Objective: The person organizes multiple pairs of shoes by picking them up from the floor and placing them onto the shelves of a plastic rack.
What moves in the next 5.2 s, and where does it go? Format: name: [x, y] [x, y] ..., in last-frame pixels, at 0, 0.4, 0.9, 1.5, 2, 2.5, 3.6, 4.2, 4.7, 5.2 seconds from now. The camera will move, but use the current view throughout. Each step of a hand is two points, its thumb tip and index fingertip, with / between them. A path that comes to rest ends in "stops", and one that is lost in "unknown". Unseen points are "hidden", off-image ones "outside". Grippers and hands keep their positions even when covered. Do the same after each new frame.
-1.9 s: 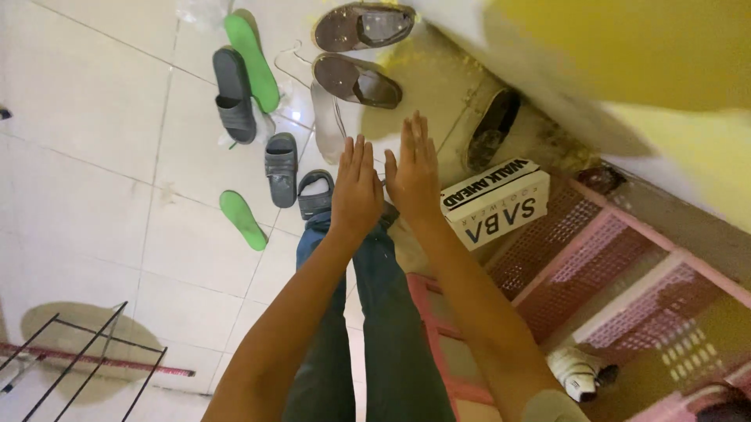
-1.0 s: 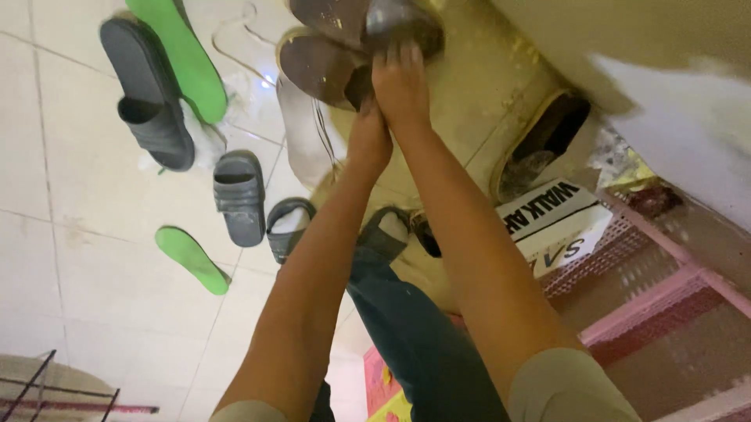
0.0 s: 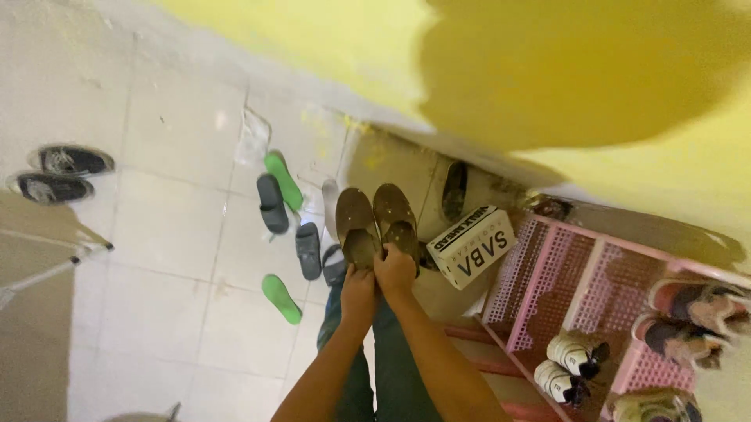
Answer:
brown slip-on shoe: [357, 227] [381, 275] [519, 381] outside outside outside outside [734, 421] [741, 414] hidden
brown slip-on shoe: [397, 223] [470, 320] outside outside outside outside outside outside outside [690, 392]
left hand: [377, 286]/[376, 279] [389, 343]/[389, 334] outside outside outside outside outside [661, 405]/[680, 414] [664, 405]/[677, 411] [645, 368]/[652, 367]
right hand: [378, 254]/[385, 248] [396, 292]/[405, 288] [479, 359]/[489, 356] outside outside outside outside outside [668, 415]/[681, 415] [656, 374]/[666, 375]

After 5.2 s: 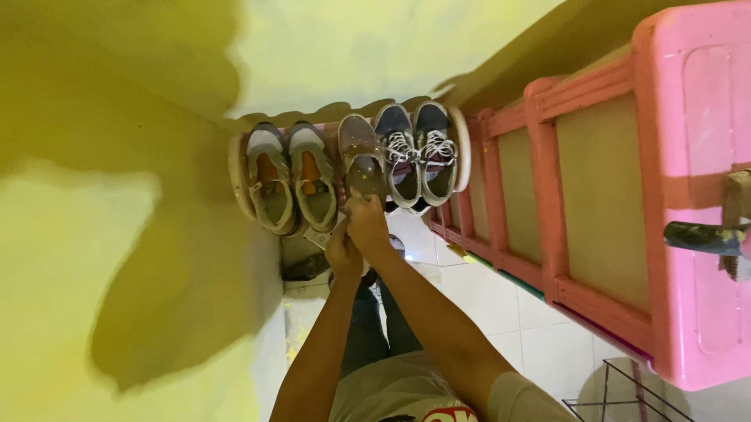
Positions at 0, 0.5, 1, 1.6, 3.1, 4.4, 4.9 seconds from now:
left hand: [352, 230]/[349, 217] [335, 234]/[336, 216] [342, 266]/[335, 244] [349, 337]/[342, 312] [363, 410]/[346, 392] outside/[360, 417] outside
right hand: [353, 216]/[350, 208] [360, 219]/[359, 202] [375, 257]/[379, 228] [396, 318]/[394, 290] [413, 368]/[389, 348] [407, 379]/[376, 367] [401, 393]/[370, 395]

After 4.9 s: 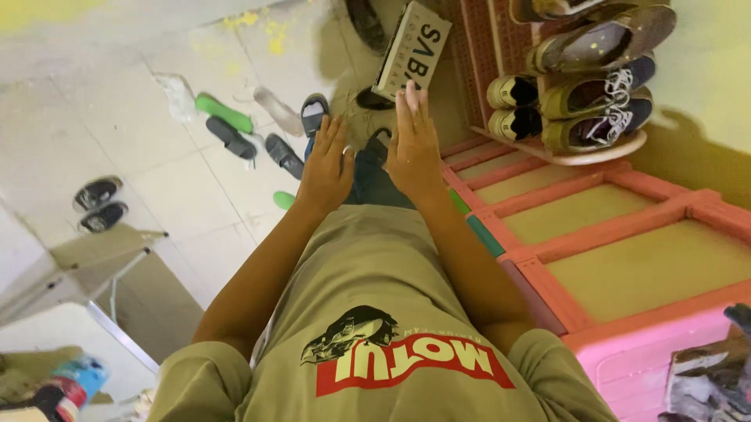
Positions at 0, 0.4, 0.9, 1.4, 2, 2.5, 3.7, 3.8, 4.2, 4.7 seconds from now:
left hand: [349, 152]/[343, 122] [334, 171]/[326, 141] [308, 193]/[298, 167] [276, 212]/[265, 187] [275, 213]/[258, 192] [284, 206]/[265, 190] [253, 212]/[242, 203] [251, 206]/[240, 197] [265, 162]/[255, 155] [286, 150]/[278, 142]
right hand: [399, 131]/[402, 92] [383, 145]/[379, 107] [331, 176]/[320, 143] [293, 196]/[275, 167] [278, 191]/[253, 165] [285, 183]/[258, 161] [250, 187]/[236, 164] [250, 180]/[240, 157] [265, 141]/[260, 119] [281, 118]/[283, 99]

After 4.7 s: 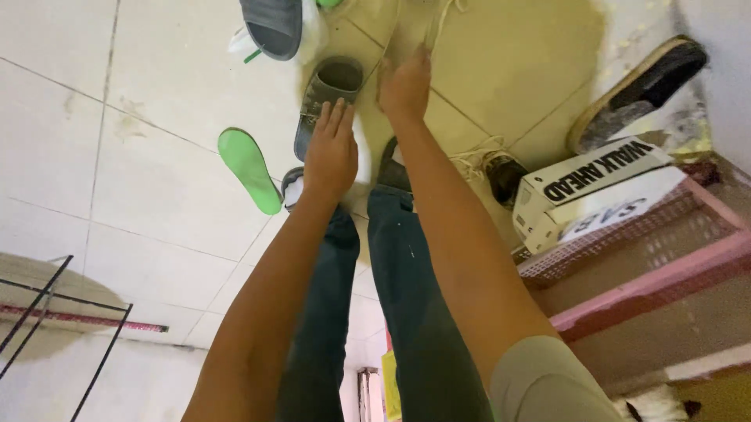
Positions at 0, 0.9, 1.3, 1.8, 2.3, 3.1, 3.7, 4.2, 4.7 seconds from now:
beige insole: [410, 35] [383, 76] [332, 53] [333, 17] [355, 88] [378, 158] [348, 207] [326, 286] [323, 334]
green insole: [329, 2] hidden hidden hidden outside [375, 131] [350, 179] [330, 248] [336, 285]
left hand: [349, 135]/[350, 107] [325, 136]/[327, 104] [324, 86]/[318, 60] [322, 41]/[317, 27] [344, 78]/[339, 74] [346, 197]/[349, 177] [328, 247]/[329, 231] [304, 312]/[296, 282] [310, 366]/[310, 342]
right hand: [386, 57]/[424, 35] [388, 84]/[396, 79] unknown

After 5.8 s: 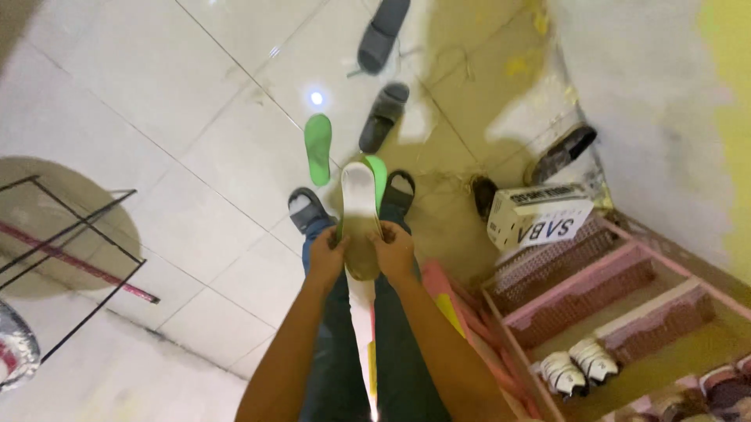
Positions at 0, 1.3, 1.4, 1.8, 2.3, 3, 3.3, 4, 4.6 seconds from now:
beige insole: [360, 220] [310, 153] [309, 158] [333, 182] [353, 212] [402, 209] [399, 196] [377, 137] [389, 88]
green insole: [372, 197] [318, 139] [317, 146] [343, 165] [364, 191] [413, 182] [408, 167] [389, 104] [400, 67]
green insole: [318, 149] [299, 153] [303, 157] [320, 176] [337, 198] [383, 191] [379, 173] [356, 107] [373, 81]
left hand: [347, 237]/[344, 228] [317, 170]/[300, 162] [316, 175]/[308, 170] [327, 198]/[322, 192] [345, 226]/[343, 218] [397, 226]/[390, 210] [397, 211]/[394, 197] [370, 153]/[370, 141] [386, 112]/[381, 105]
right hand: [372, 234]/[376, 226] [321, 163]/[329, 154] [320, 166]/[328, 159] [340, 190]/[349, 182] [363, 221]/[373, 208] [420, 223]/[426, 199] [419, 206]/[427, 183] [392, 147]/[407, 130] [405, 108]/[413, 97]

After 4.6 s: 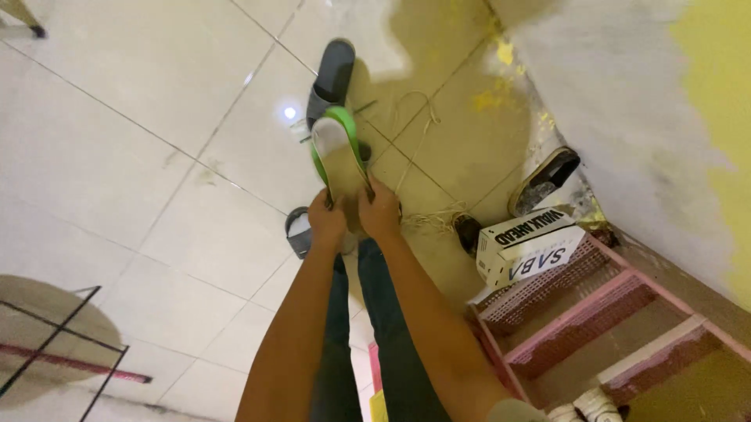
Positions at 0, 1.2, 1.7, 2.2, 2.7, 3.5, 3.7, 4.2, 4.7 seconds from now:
beige insole: [340, 170] [312, 163] [327, 202] [339, 217] [337, 213] [323, 187] [321, 185] [319, 203] [339, 243]
green insole: [349, 145] [312, 143] [331, 175] [346, 192] [341, 188] [329, 169] [327, 166] [327, 179] [355, 216]
green insole: [322, 166] [296, 168] [310, 191] [323, 204] [319, 200] [308, 179] [305, 178] [302, 192] [319, 230]
dark gray slide sandal: [330, 82] [358, 139] [371, 192] [380, 215] [376, 202] [383, 174] [382, 174] [377, 193] [406, 239]
dark gray slide sandal: [364, 152] [364, 152] [364, 152] [364, 152] [364, 152] [352, 165] [348, 164] [354, 188] [388, 234]
left hand: [342, 196]/[336, 186] [325, 183]/[321, 176] [329, 219]/[326, 211] [338, 232]/[336, 224] [335, 231]/[333, 227] [321, 206]/[319, 200] [318, 204]/[317, 197] [316, 221]/[313, 211] [335, 263]/[330, 246]
right hand: [361, 192]/[368, 176] [346, 159]/[347, 146] [354, 212]/[365, 190] [365, 231]/[380, 212] [363, 230]/[381, 209] [348, 183]/[377, 169] [352, 173]/[373, 164] [361, 203]/[368, 197] [386, 248]/[395, 243]

